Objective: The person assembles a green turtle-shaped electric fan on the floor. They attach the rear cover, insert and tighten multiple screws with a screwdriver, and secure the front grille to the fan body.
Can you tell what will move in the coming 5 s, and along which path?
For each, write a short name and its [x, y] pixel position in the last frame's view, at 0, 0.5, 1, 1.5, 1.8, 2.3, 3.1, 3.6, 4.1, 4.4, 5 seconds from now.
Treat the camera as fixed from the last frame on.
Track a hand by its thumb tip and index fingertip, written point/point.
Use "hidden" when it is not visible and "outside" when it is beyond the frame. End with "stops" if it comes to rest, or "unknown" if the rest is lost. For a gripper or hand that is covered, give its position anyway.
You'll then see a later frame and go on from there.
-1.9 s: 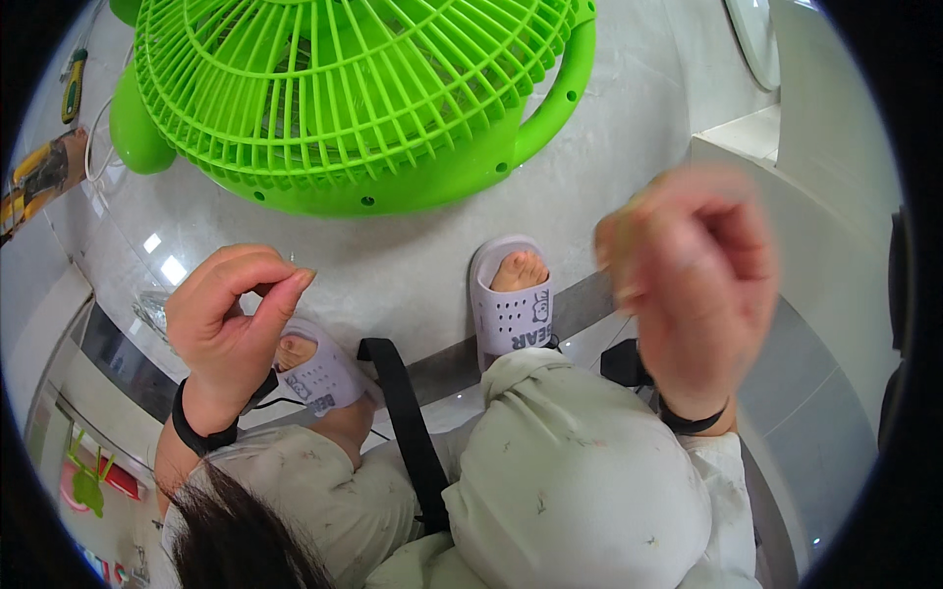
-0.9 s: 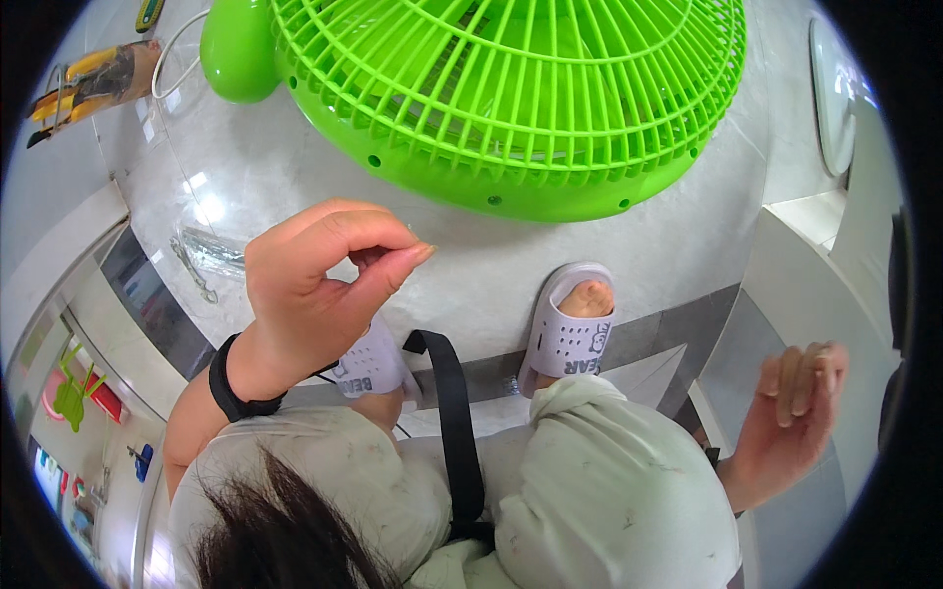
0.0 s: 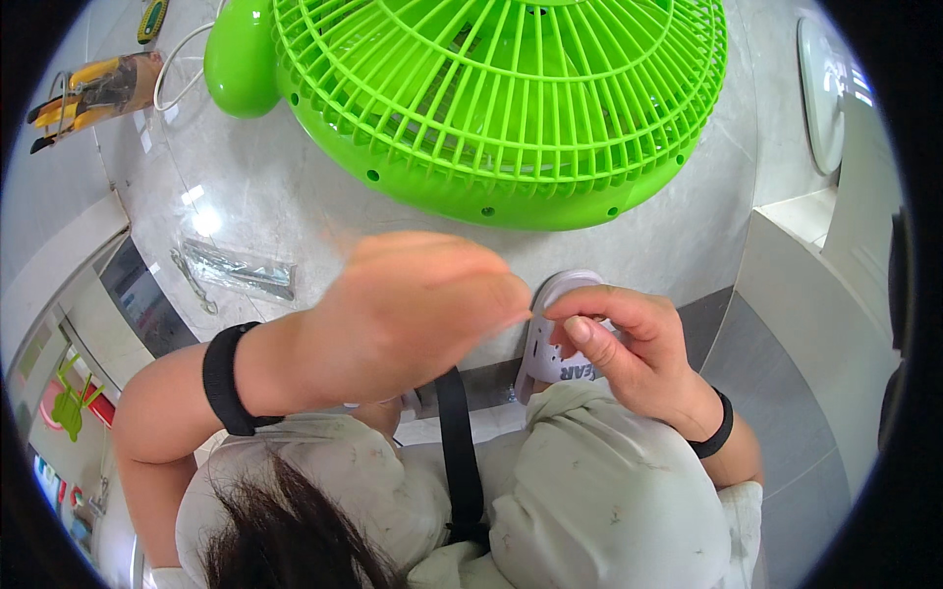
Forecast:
green turtle-shaped electric fan: [494, 81] [494, 81] [494, 81] [494, 81] [494, 81] [488, 76] [472, 89] [460, 73] [413, 67] hidden hidden
small silver screw: [455, 256] [539, 279] [586, 239] [608, 219] [615, 224] [623, 232] [667, 212] [609, 227] [530, 253] [600, 219] [591, 153]
left hand: [492, 310]/[504, 297] [535, 317]/[540, 299] [506, 321]/[549, 276] [475, 313]/[505, 276] [442, 300]/[462, 271] [422, 238]/[422, 213] [295, 172]/[333, 147] [254, 163]/[301, 141] [220, 166]/[257, 147] unknown
right hand: [568, 331]/[561, 316] [532, 328]/[537, 291] [564, 296]/[571, 285] [613, 223]/[600, 242] [622, 231]/[604, 246] [630, 238]/[613, 249] [675, 213]/[653, 231] [616, 233]/[597, 243] [540, 263]/[523, 268] [608, 218]/[593, 230] [600, 154]/[585, 169]

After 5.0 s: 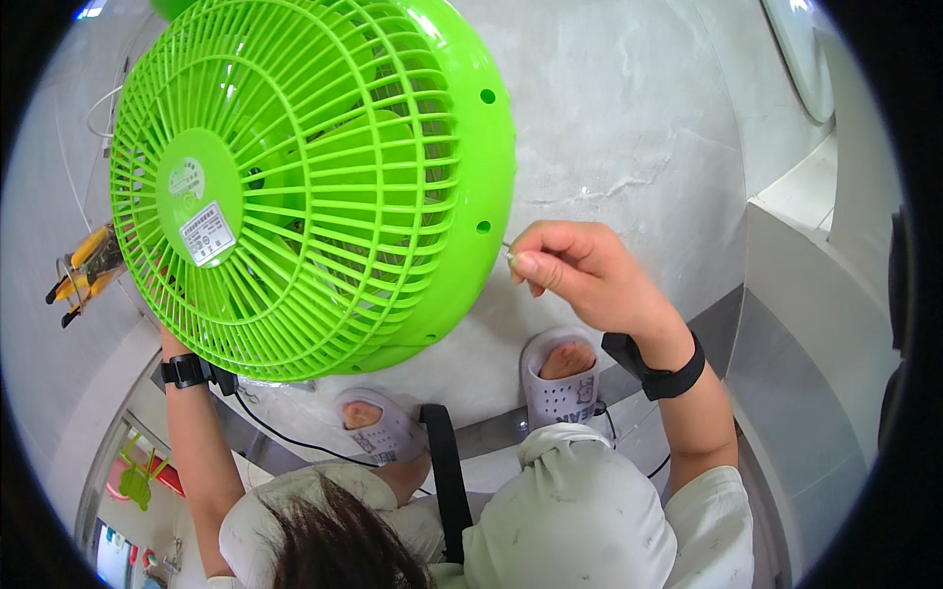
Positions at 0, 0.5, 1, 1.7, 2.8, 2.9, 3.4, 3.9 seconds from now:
small silver screw: [510, 256] [493, 236] hidden hidden hidden hidden hidden hidden
small silver screw: hidden hidden hidden hidden hidden [272, 417] [273, 437] [276, 464]
right hand: [516, 259]/[509, 271] [493, 240]/[501, 245] [491, 235]/[517, 259] [551, 183]/[554, 213] [402, 378]/[387, 374] [350, 417]/[317, 410] [632, 322]/[646, 315] [398, 470]/[390, 438]

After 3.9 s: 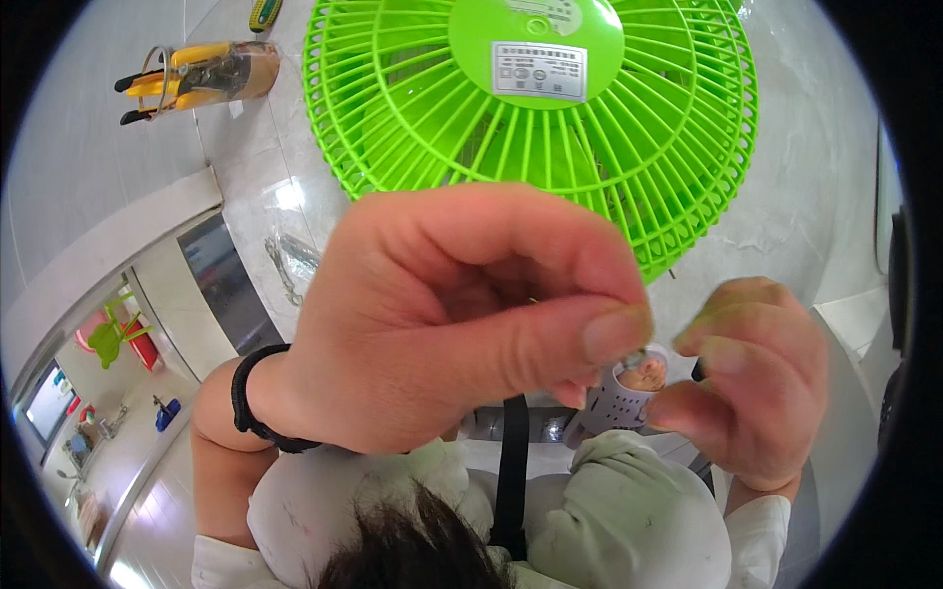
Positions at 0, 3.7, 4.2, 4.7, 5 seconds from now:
left hand: [621, 337]/[587, 287] [230, 89]/[243, 66] [231, 85]/[240, 65] [218, 93]/[227, 74] [219, 84]/[229, 60]

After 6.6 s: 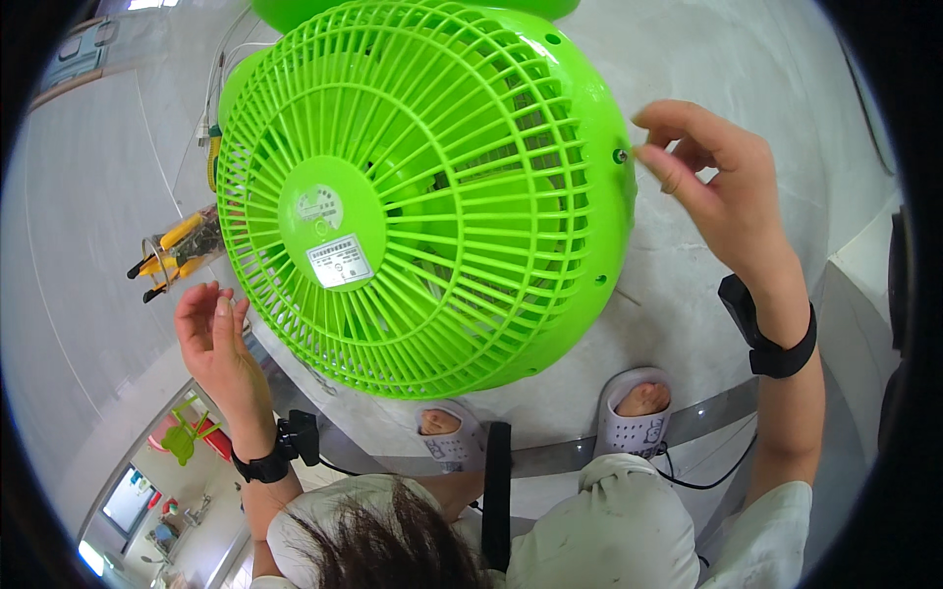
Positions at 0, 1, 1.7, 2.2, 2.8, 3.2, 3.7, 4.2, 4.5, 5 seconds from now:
green turtle-shaped electric fan: [424, 199] [424, 199] [424, 199] [424, 199] [424, 199] [424, 199] [424, 199] [427, 198] [429, 203] [424, 223]
small silver screw: hidden hidden hidden hidden hidden [397, 525] hidden hidden hidden [593, 313]
left hand: [217, 302]/[203, 285] [254, 303]/[244, 294] [229, 267]/[224, 263] [230, 252]/[233, 251] [291, 444]/[255, 383] [393, 531]/[369, 413] [214, 314]/[215, 295] [257, 302]/[284, 270] [256, 293]/[281, 262] [236, 275]/[262, 238]
right hand: [641, 156]/[647, 131] [686, 234]/[688, 232] [596, 312]/[583, 323] [690, 355]/[681, 361] [373, 433]/[331, 415] [415, 526]/[384, 515] [654, 107]/[644, 108] [580, 81]/[571, 89] [594, 115]/[586, 119] [602, 316]/[601, 312]

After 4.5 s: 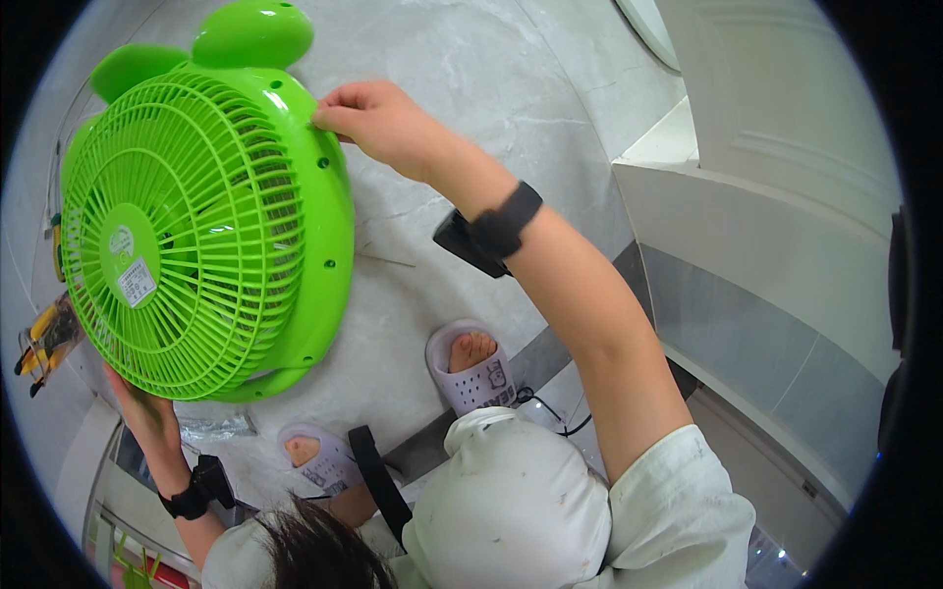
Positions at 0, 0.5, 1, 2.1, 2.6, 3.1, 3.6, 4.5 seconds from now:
green turtle-shaped electric fan: [206, 236] [209, 256] [207, 258] [207, 254] [205, 242] stops
small silver screw: hidden [359, 284] [354, 225] hidden hidden hidden hidden hidden
left hand: [108, 365]/[121, 334] [88, 348]/[102, 312] [82, 346]/[95, 308] [89, 348]/[101, 312] [110, 367]/[103, 367] [90, 350]/[78, 352] [95, 356]/[96, 355] [270, 440]/[256, 415]
right hand: [314, 121]/[314, 128] [366, 282]/[366, 281] [368, 230]/[368, 221] [388, 232]/[360, 212] [498, 135]/[495, 103] [482, 176]/[472, 143] [497, 176]/[488, 153] [279, 445]/[238, 434]

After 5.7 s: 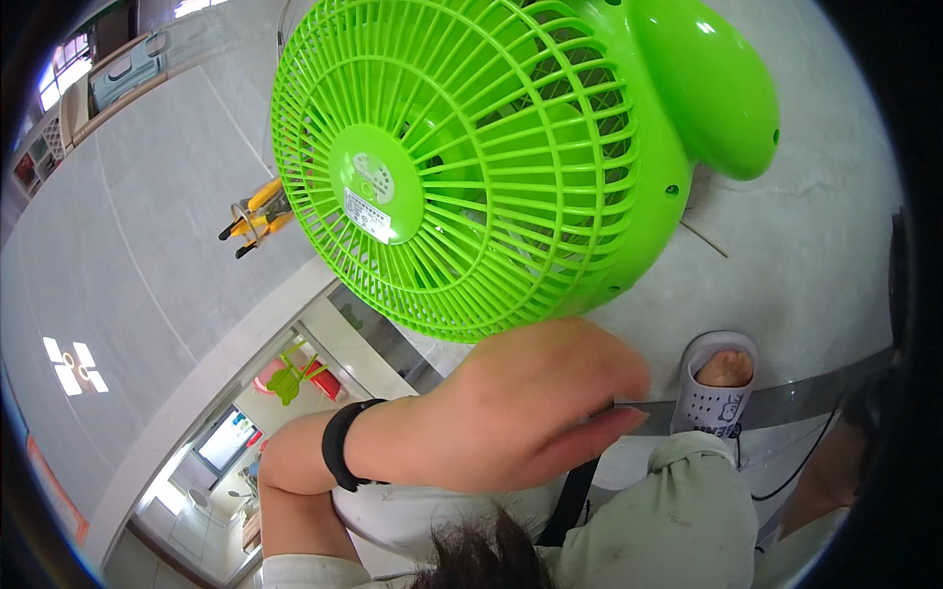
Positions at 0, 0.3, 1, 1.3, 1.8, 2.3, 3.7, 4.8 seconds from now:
green turtle-shaped electric fan: [483, 162] [483, 162] [496, 134] [486, 134] [490, 144] [485, 141] [476, 137] [476, 137]
small silver screw: hidden hidden [775, 102] [779, 122] [777, 208] [777, 188] hidden hidden
left hand: [601, 420]/[625, 388] [610, 364]/[627, 349] [559, 316]/[586, 292] [584, 316]/[600, 300] [573, 319]/[591, 308] [571, 319]/[591, 302] [554, 342]/[579, 332] [332, 178]/[312, 171]

